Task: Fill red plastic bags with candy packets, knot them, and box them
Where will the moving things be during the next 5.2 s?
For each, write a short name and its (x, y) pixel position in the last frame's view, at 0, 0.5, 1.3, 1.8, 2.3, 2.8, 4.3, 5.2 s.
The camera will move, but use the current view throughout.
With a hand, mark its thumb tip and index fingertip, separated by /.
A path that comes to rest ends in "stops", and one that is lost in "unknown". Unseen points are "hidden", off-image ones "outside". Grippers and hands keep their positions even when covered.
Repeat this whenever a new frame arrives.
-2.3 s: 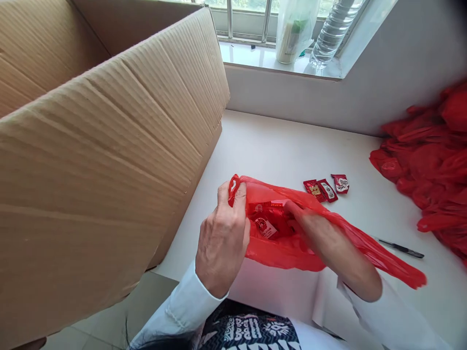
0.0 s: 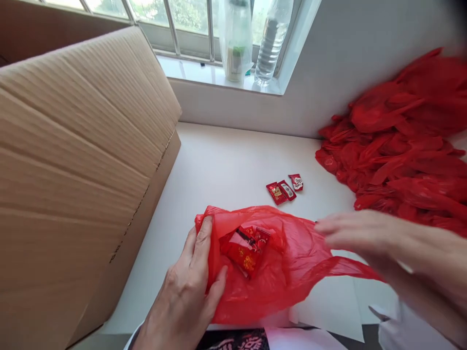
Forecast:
red plastic bag with candy: (263, 262) (258, 263) (265, 261) (256, 267) (251, 282) (255, 284) hidden (212, 321)
left hand: (215, 261)/(211, 217) (215, 256)/(212, 215) (220, 260)/(214, 216) (215, 272)/(211, 225) (212, 281)/(206, 233) (216, 288)/(210, 237) unknown
right hand: (359, 265)/(321, 254) (305, 184)/(305, 187) unknown

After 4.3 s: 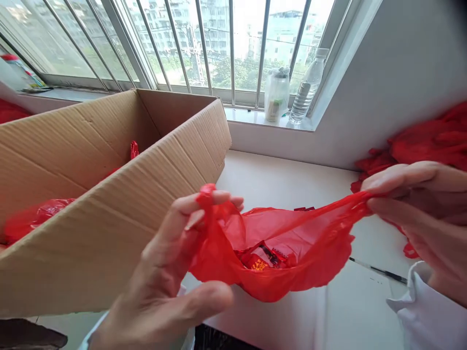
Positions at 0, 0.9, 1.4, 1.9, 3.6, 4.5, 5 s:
red plastic bag with candy: (274, 253) (256, 258) (257, 258) (243, 260) hidden hidden hidden
left hand: (217, 267)/(210, 189) (261, 232)/(275, 243) (250, 242)/(256, 253) (225, 287)/(222, 281) unknown
right hand: (363, 199)/(365, 190) (288, 256)/(288, 263) (252, 240)/(234, 231) (288, 225)/(289, 230) unknown

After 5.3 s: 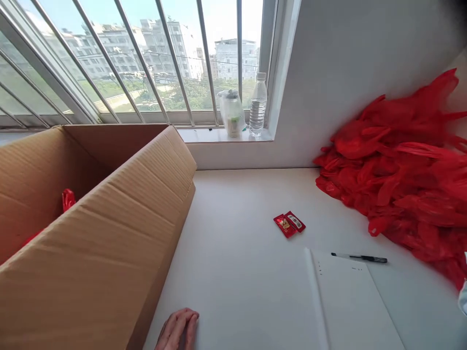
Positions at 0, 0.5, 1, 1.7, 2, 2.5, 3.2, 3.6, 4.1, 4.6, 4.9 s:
red plastic bag with candy: hidden (229, 287) (223, 294) (245, 275) (249, 273) (240, 289) (245, 297) (253, 298) (242, 327) (250, 316) (255, 313)

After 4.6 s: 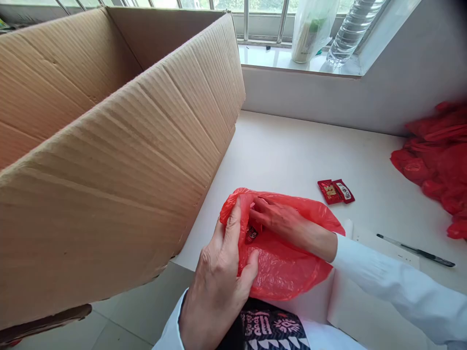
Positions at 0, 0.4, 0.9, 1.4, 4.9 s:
red plastic bag with candy: (281, 245) (287, 245) (303, 249) (296, 245) hidden
left hand: (245, 245)/(241, 197) (247, 244)/(243, 199) (262, 245)/(259, 196) (264, 240)/(259, 191) unknown
right hand: (270, 222)/(247, 213) (316, 238)/(281, 220) (335, 248)/(307, 239) (307, 248)/(294, 248) (378, 268)/(331, 217)

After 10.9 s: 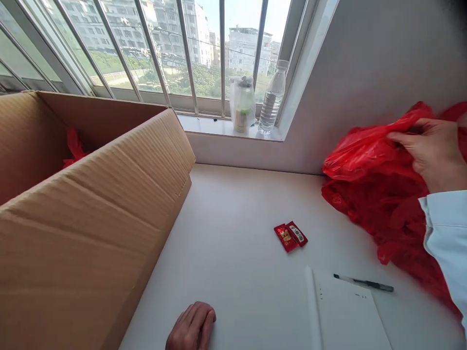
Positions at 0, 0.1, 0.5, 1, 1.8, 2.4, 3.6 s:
red plastic bag with candy: (354, 158) (334, 176) (200, 293) (199, 295) (225, 298) (238, 304) (246, 304)
red plastic bag with upturned handles: (376, 148) (357, 161) (240, 240) (246, 216) (250, 211) stops

